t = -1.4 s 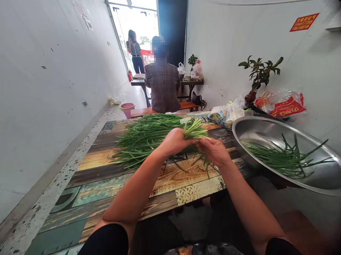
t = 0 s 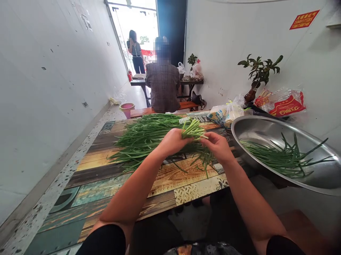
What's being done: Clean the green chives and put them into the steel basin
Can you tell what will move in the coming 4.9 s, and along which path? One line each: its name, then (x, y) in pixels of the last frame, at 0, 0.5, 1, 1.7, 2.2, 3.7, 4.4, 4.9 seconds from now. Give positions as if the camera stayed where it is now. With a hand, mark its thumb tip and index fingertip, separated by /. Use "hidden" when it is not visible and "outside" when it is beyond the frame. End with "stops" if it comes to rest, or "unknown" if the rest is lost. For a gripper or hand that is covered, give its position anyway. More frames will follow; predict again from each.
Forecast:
left hand: (192, 139)/(191, 143) (191, 141)/(186, 146) (190, 142)/(186, 147) (191, 144)/(186, 148) (191, 144)/(186, 149) (190, 133)/(187, 137) (192, 139)/(191, 142) (193, 143)/(189, 146)
right hand: (200, 140)/(201, 138) (202, 141)/(203, 143) (202, 141)/(201, 142) (195, 146)/(194, 152) (214, 132)/(205, 141) (202, 141)/(201, 142) (201, 139)/(201, 144) (199, 141)/(200, 144)

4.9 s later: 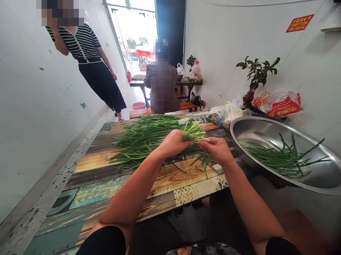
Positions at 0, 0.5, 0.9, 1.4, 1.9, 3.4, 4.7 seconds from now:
bunch of green chives: (188, 133) (186, 133) (185, 132) (177, 126) (168, 118) (186, 132) (187, 133)
left hand: (192, 143)/(189, 147) (190, 141)/(188, 147) (191, 141)/(189, 146) (186, 134)/(185, 140) (179, 123)/(178, 124) (192, 140)/(193, 144) (195, 140)/(193, 141)
right hand: (199, 142)/(199, 145) (199, 142)/(198, 140) (204, 135)/(202, 137) (220, 127)/(213, 136) (200, 142)/(200, 142) (201, 144)/(197, 143) (201, 140)/(200, 141)

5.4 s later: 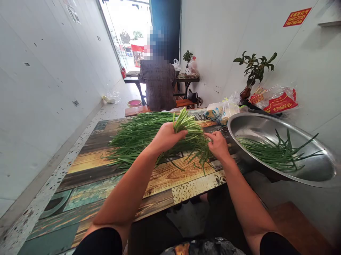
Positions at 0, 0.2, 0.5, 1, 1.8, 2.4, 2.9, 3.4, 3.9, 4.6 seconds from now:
left hand: (186, 132)/(183, 137) (186, 131)/(183, 131) (183, 129)/(180, 132) (188, 137)/(187, 138) stops
right hand: (209, 140)/(204, 136) (198, 139)/(195, 136) (197, 137)/(195, 137) (200, 133)/(201, 134) (201, 136)/(206, 135) (190, 137)/(188, 136) (206, 130)/(210, 135) (196, 135)/(196, 139) (195, 135)/(195, 139) (196, 132)/(194, 133)

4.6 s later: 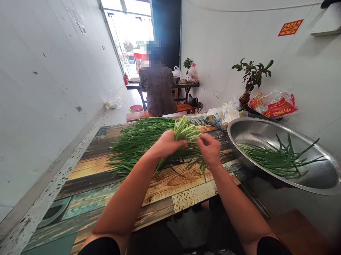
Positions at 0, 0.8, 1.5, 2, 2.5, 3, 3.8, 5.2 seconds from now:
bunch of green chives: (180, 132) (180, 134) (177, 130) (133, 133) (111, 129) (71, 122) (89, 123) (176, 135)
left hand: (187, 143)/(186, 147) (186, 144)/(185, 146) (182, 138)/(181, 139) (136, 110)/(136, 112) unknown
right hand: (197, 138)/(195, 139) (199, 142)/(197, 144) (205, 133)/(205, 138) (171, 147)/(170, 134) (166, 152)/(167, 139) (200, 140)/(199, 145) (155, 158)/(155, 158) (212, 138)/(207, 151)

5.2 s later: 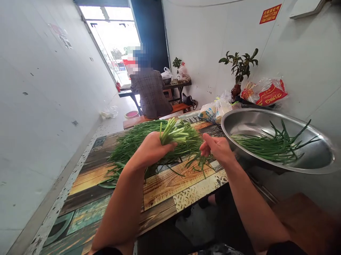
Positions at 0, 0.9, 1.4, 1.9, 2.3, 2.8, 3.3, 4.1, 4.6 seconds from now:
bunch of green chives: (167, 136) (160, 136) (174, 139) (170, 135) (173, 137) (172, 136) (165, 134) (143, 160) (159, 106)
left hand: (175, 144)/(170, 151) (172, 140)/(167, 148) (180, 149)/(178, 152) (178, 145)/(175, 148) (179, 145)/(176, 149) (184, 146)/(180, 148) (176, 144)/(171, 147) (178, 143)/(181, 141) (178, 139)/(148, 110)
right hand: (203, 133)/(201, 147) (188, 150)/(186, 152) (189, 146)/(189, 145) (197, 135)/(201, 144) (184, 148)/(185, 152) (187, 143)/(185, 144) (201, 136)/(208, 142) unknown

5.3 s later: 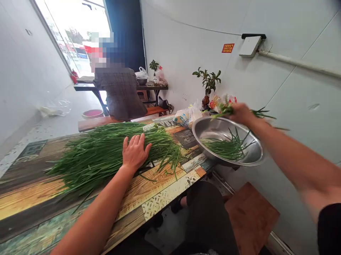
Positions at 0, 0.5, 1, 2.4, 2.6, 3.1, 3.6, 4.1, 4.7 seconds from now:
bunch of green chives: (245, 113) (236, 137) (227, 141) stops
left hand: (151, 144)/(145, 134) (147, 148)/(142, 137) (140, 148)/(142, 142) (159, 155)/(162, 152) stops
right hand: (224, 114)/(226, 113) (211, 146)/(205, 141) (179, 144)/(178, 142) (169, 149)/(170, 152) (177, 144)/(176, 148) (165, 153)/(164, 154) (169, 148)/(168, 148) (174, 151)/(174, 144) (170, 148)/(167, 145)

